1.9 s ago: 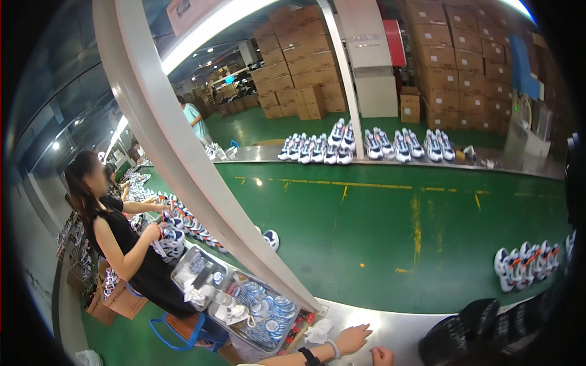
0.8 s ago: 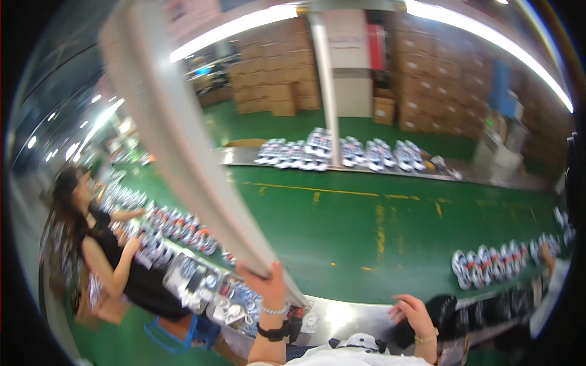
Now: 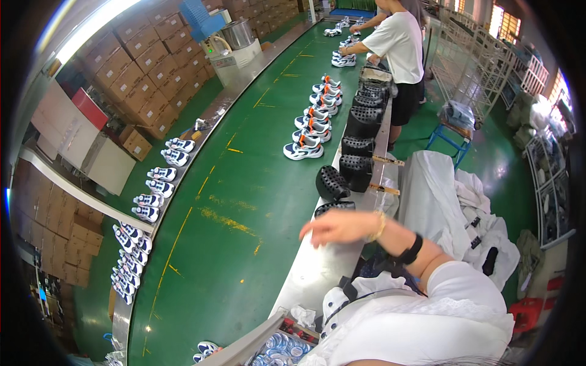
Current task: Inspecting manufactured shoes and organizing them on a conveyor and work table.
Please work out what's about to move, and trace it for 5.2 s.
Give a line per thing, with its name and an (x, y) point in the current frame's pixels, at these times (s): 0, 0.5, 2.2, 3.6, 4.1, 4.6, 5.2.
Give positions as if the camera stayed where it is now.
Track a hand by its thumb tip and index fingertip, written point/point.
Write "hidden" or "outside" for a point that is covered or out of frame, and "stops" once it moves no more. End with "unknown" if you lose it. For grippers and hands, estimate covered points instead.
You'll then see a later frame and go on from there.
white and navy sneaker: (303, 150) (303, 150) (252, 249) (258, 257) (265, 250) (267, 252) (264, 255)
white and navy sneaker: (311, 136) (311, 136) (260, 229) (264, 234) stops
black perforated shoe insert: hidden hidden hidden (312, 228) (274, 252) hidden hidden
left hand: outside/(202, 354) (223, 358)/(208, 356) (277, 286)/(272, 280) (285, 261)/(279, 261) (262, 252)/(259, 254) (271, 254)/(267, 256) (269, 257)/(262, 257)
right hand: (313, 240)/(304, 236) (312, 128)/(303, 127) (252, 245)/(249, 243) (327, 241)/(322, 220) (280, 257)/(285, 248) (277, 258)/(283, 252) (275, 258)/(278, 256)

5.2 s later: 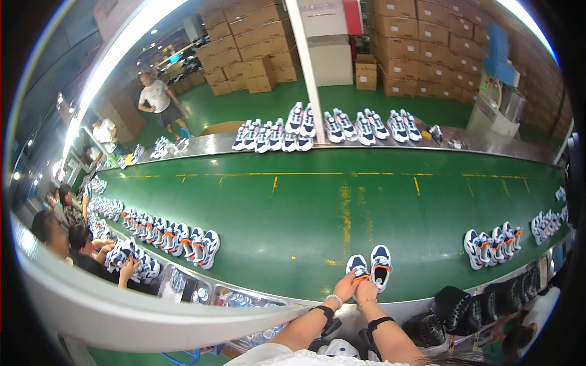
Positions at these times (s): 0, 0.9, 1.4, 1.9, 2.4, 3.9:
white and navy sneaker: (357, 272) (364, 278) (368, 277) (348, 273) stops
white and navy sneaker: (380, 267) (380, 267) (380, 267) (371, 267) (367, 274) (362, 273)
black perforated shoe insert: hidden (463, 305) (460, 313) (466, 305) (394, 303) hidden
left hand: (358, 280)/(355, 272) (355, 280)/(346, 259) (353, 269)/(349, 253) (367, 286)/(370, 270) (372, 296)/(369, 294) (350, 309)/(351, 301)
right hand: (358, 284)/(361, 285) (457, 316)/(469, 307) (445, 325)/(462, 319) (456, 327)/(472, 315) (393, 311)/(406, 303) (359, 281)/(360, 283)

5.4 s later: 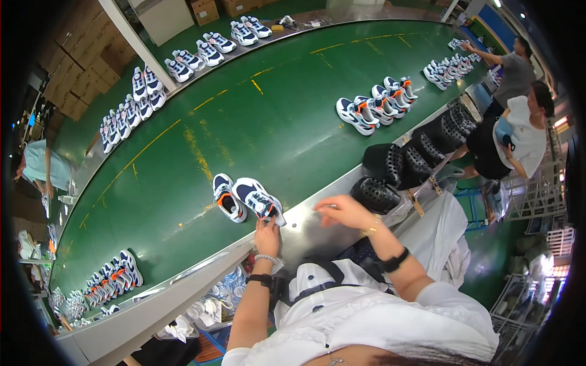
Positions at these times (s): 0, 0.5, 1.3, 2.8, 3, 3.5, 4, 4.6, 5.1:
white and navy sneaker: (258, 200) (252, 192) hidden (227, 203) stops
white and navy sneaker: (355, 116) (355, 116) (356, 118) (283, 163) (285, 168) (290, 171) (274, 175) stops
black perforated shoe insert: (378, 194) (371, 195) (378, 196) (422, 162) (412, 169) (374, 150) (308, 201) (286, 187) hidden
left hand: (276, 227)/(273, 218) (253, 219)/(249, 208) (361, 126)/(360, 109) (301, 179)/(288, 169) (299, 182)/(288, 172) (307, 194)/(302, 193) (274, 179)/(259, 167) (277, 179)/(270, 180) (279, 190)/(270, 184)
right hand: (321, 209)/(316, 212) (390, 212)/(396, 198) (397, 209)/(401, 189) (426, 191)/(426, 175) (423, 191)/(419, 170) (392, 176)/(381, 154) (318, 214)/(328, 202) (285, 191)/(296, 187) (281, 192)/(290, 190)

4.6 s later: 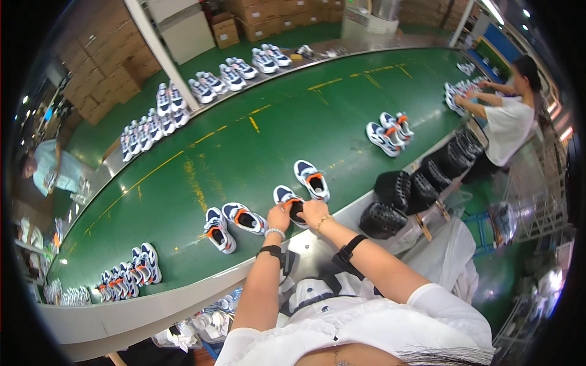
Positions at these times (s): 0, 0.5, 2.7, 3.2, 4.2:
white and navy sneaker: (289, 204) (287, 205) (292, 200) (276, 208) (276, 208)
white and navy sneaker: (311, 180) (311, 180) (311, 180) (294, 190) (303, 201)
black perforated shoe insert: hidden hidden (409, 184) (386, 206) (337, 223)
left hand: (290, 204)/(284, 206) (291, 214)/(283, 209) (282, 201)/(271, 188) (305, 204)/(298, 193) (314, 228)/(309, 217)
right hand: (297, 216)/(306, 213) (293, 217)/(301, 215) (406, 198)/(416, 190) (385, 231)/(386, 211) (342, 236)/(349, 220)

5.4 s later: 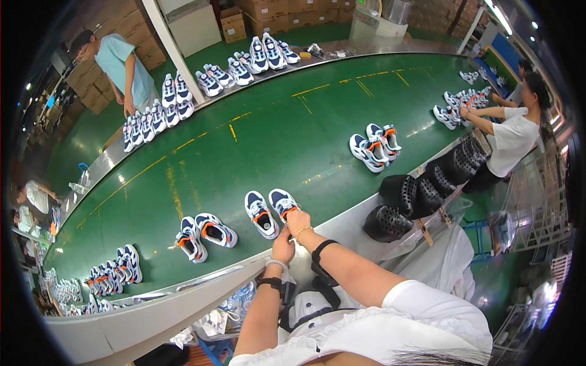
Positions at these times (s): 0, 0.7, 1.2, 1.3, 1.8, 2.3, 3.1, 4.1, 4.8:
white and navy sneaker: (286, 207) (290, 201) (293, 197) (288, 199) (292, 202) (289, 208) (269, 210) stops
white and navy sneaker: (367, 153) (367, 153) (367, 153) (367, 153) (367, 153) (367, 153) (361, 156) (285, 186) (329, 189)
black perforated shoe insert: hidden hidden hidden hidden (395, 220) (395, 220) (400, 215) (353, 220) (333, 198)
left hand: (291, 240)/(291, 228) (290, 205)/(285, 203) (295, 210)/(288, 205) (287, 209)/(282, 206) (292, 211)/(278, 199) (286, 216)/(269, 203) (363, 180)/(359, 162) (315, 210)/(313, 207) (319, 188)/(313, 192)
right hand: (288, 218)/(290, 219) (299, 212)/(300, 211) (296, 208)/(298, 210) (291, 212)/(294, 211) (297, 233)/(297, 221) (371, 235)/(369, 224) (407, 231)/(414, 214) (377, 233)/(386, 216) (332, 209)/(340, 205)

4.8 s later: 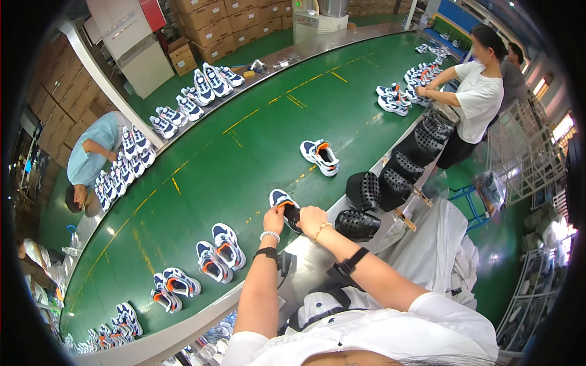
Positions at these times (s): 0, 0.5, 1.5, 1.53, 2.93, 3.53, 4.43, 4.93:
white and navy sneaker: (286, 208) (279, 207) (275, 212) (270, 216) (258, 222) stops
white and navy sneaker: (320, 157) (320, 157) (320, 157) (320, 157) (344, 138) (300, 189) (305, 196) (307, 201)
black perforated shoe insert: hidden hidden hidden hidden (400, 184) (330, 250) (323, 252) (333, 256)
left hand: (278, 207)/(275, 212) (277, 214)/(273, 211) (271, 218)/(264, 213) (268, 220)/(261, 215) (316, 187)/(313, 174) (291, 233)/(286, 228) unknown
right hand: (293, 227)/(300, 221) (281, 218)/(289, 215) (276, 226)/(277, 222) (273, 231)/(272, 225) (401, 199)/(409, 178) (343, 266)/(333, 240) (326, 264)/(328, 246) (339, 268)/(339, 249)

